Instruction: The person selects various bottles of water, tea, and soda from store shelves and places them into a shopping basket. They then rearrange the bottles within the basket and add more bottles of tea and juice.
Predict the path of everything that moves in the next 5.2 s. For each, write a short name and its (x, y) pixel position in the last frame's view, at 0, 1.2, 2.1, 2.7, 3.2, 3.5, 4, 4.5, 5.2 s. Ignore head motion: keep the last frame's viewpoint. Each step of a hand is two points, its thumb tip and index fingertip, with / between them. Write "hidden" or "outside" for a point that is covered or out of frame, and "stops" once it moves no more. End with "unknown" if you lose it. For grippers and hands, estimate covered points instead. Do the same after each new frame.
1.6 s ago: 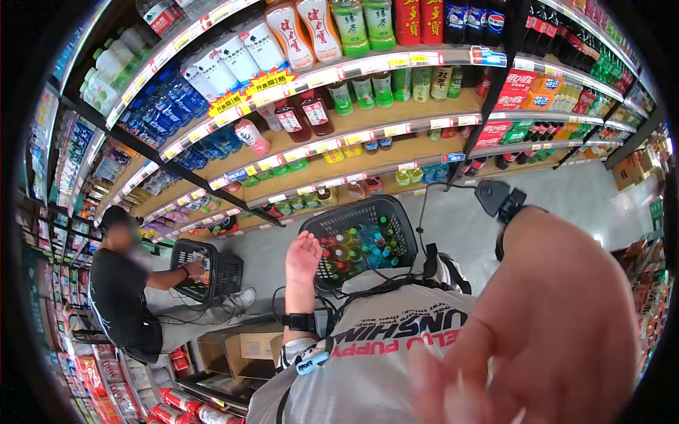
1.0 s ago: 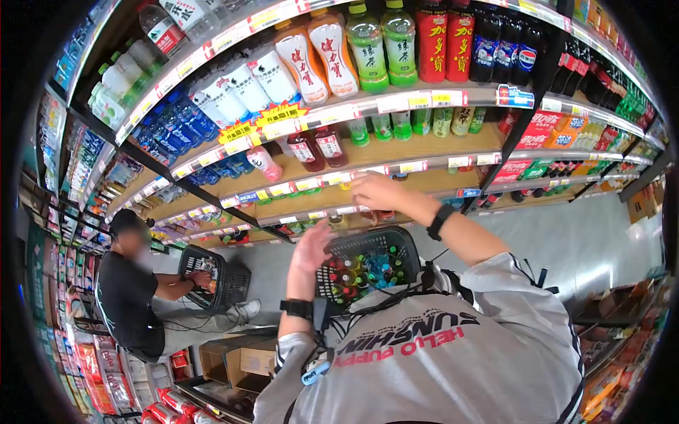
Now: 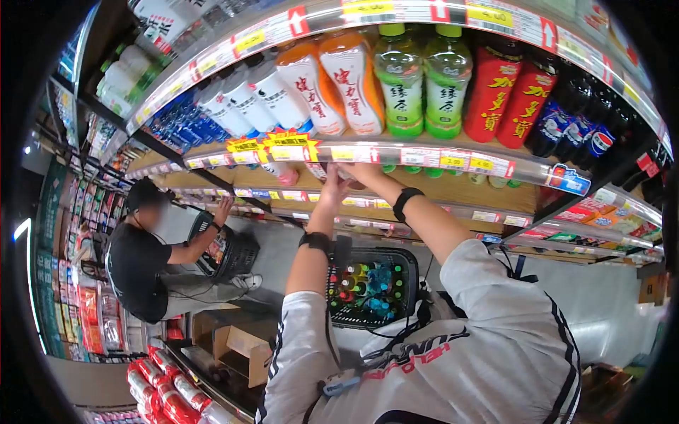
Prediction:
dark red juice bottle with white label: (345, 174) (380, 302) (350, 297) (362, 300) stops
left hand: (329, 165)/(340, 163) (372, 297)/(379, 299) (321, 333)/(327, 331) (324, 325)/(330, 322) (318, 291)/(324, 287) (338, 293)/(341, 294) (376, 271)/(382, 268) (514, 226)/(519, 212) (497, 198)/(520, 166)
right hand: (336, 165)/(344, 154) (366, 302)/(375, 293) (345, 299)/(350, 296) (369, 307)/(371, 310) (411, 270)/(409, 268) (445, 301)/(441, 304) (548, 266)/(545, 269) (566, 228)/(563, 229) (569, 200)/(575, 182)

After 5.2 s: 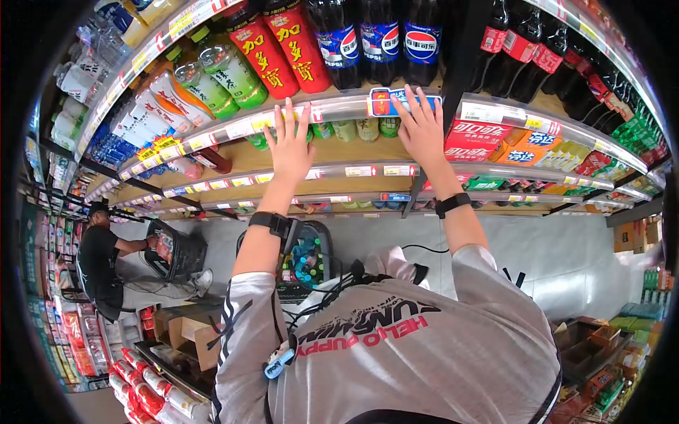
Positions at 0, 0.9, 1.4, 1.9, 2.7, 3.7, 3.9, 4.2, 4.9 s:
Pepsi bottle with blue cap: (422, 42) (422, 42) (417, 42) (405, 70) (296, 247) (280, 269) (279, 260) (291, 259) (291, 259)
left hand: (307, 143)/(309, 106) (410, 113)/(406, 59) (420, 76)/(399, 36) (419, 102)/(398, 59) (279, 260)/(274, 240) (266, 311)/(269, 309) (275, 316)/(279, 316) (275, 310)/(278, 308) (288, 260)/(291, 256)
right hand: (408, 123)/(396, 99) (427, 26)/outside outside (348, 98)/(341, 69) (265, 249)/(265, 240) (262, 265)/(266, 267) (263, 263)/(269, 264) (272, 269)/(276, 266) (342, 239)/(346, 240)

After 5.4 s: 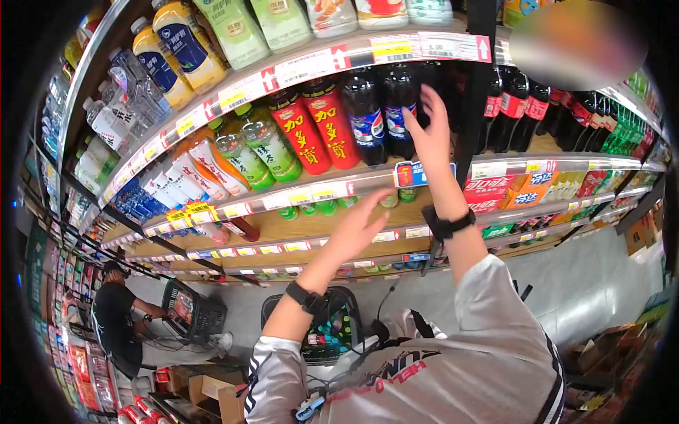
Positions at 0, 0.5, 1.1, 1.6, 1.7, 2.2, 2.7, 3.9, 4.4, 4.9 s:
Pepsi bottle with blue cap: (399, 114) (399, 113) (397, 114) (423, 152) (422, 166) (341, 282) (319, 338) (306, 332) stops
left hand: (385, 221)/(389, 195) (329, 288)/(332, 272) (312, 217)/(315, 191) (409, 180)/(406, 131) (400, 194)/(403, 140) (322, 306)/(315, 272) (311, 343)/(303, 327) (291, 369)/(285, 367) (299, 335)/(291, 329) (315, 249)/(318, 236)
right hand: (405, 113)/(424, 92) (386, 87)/(413, 62) (388, 99)/(416, 70) (422, 175)/(441, 130) (412, 195)/(432, 147) (314, 298)/(313, 271) (299, 331)/(305, 332) (314, 344)/(314, 343) (362, 307)/(362, 309) (390, 176)/(386, 166)

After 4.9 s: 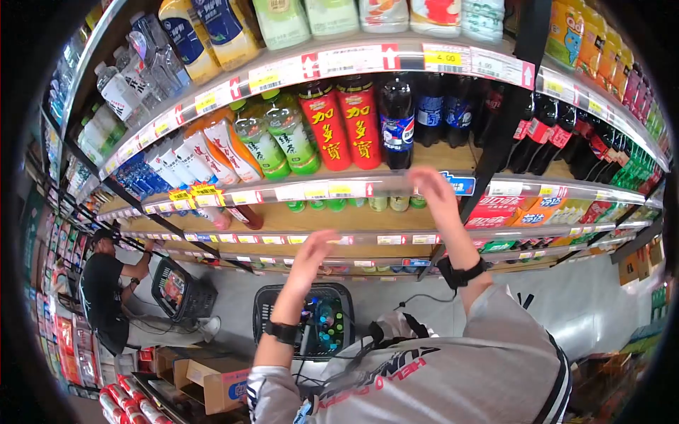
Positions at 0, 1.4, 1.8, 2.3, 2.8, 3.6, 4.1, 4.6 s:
Pepsi bottle with blue cap: (398, 125) (417, 178) (353, 291) (289, 327) (297, 350) (289, 313) (296, 314) (296, 314)
left hand: (330, 249)/(333, 235) (403, 243)/(384, 175) (346, 304)/(328, 252) (282, 337)/(276, 319) (297, 361)/(296, 340) (289, 371)/(292, 371) (291, 371)/(293, 369) (284, 364)/(284, 360)
right hand: (415, 183)/(412, 173) (473, 191)/(424, 150) (344, 266)/(318, 280) (279, 305)/(290, 310) (286, 347)/(295, 351) (286, 317)/(298, 308) (304, 324)/(305, 323) (355, 304)/(355, 304)

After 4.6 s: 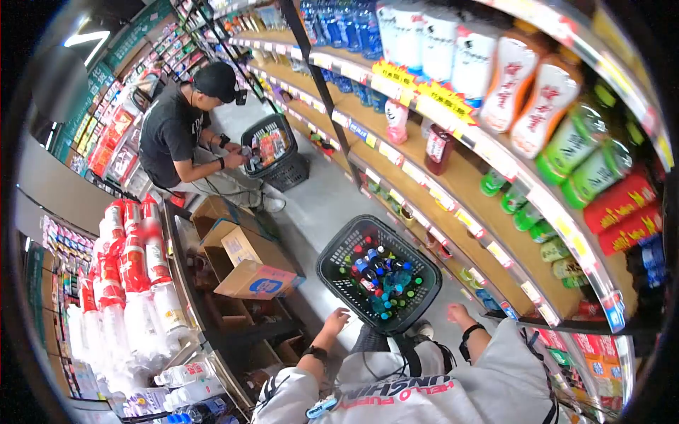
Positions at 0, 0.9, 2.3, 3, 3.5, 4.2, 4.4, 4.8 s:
red herbal tea bottle with yellow lettering: (634, 228) (634, 228) (645, 286) (404, 319) (358, 287) stops
left hand: (347, 316)/(348, 312) (468, 315)/(475, 304) (615, 342)/(650, 307) (400, 324)/(405, 310) (355, 292)/(351, 279) (344, 302)/(346, 299) (345, 302)/(347, 299) (346, 322)/(348, 315)
right hand: (447, 308)/(446, 308) (520, 329)/(519, 324) unknown

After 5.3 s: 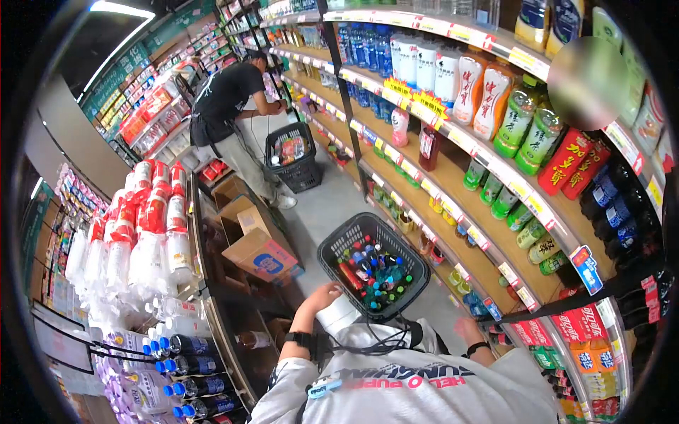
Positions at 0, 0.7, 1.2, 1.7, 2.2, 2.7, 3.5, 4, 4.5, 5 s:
left hand: (341, 293)/(342, 284) (353, 327)/(353, 311) (351, 349)/(351, 327) (323, 350)/(323, 331) (288, 259)/(297, 251) (283, 236)/(291, 229) (294, 180)/(307, 176) (287, 141)/(293, 142) (273, 125)/(278, 124) (251, 108)/(254, 105)
right hand: (461, 318)/(457, 320) (457, 328)/(455, 329) (467, 333)/(464, 336) (427, 300)/(425, 301) (400, 305)/(399, 307) (405, 297)/(404, 299) (380, 264)/(379, 266) (329, 175)/(330, 176) (343, 211)/(341, 214) (341, 148)/(341, 151)

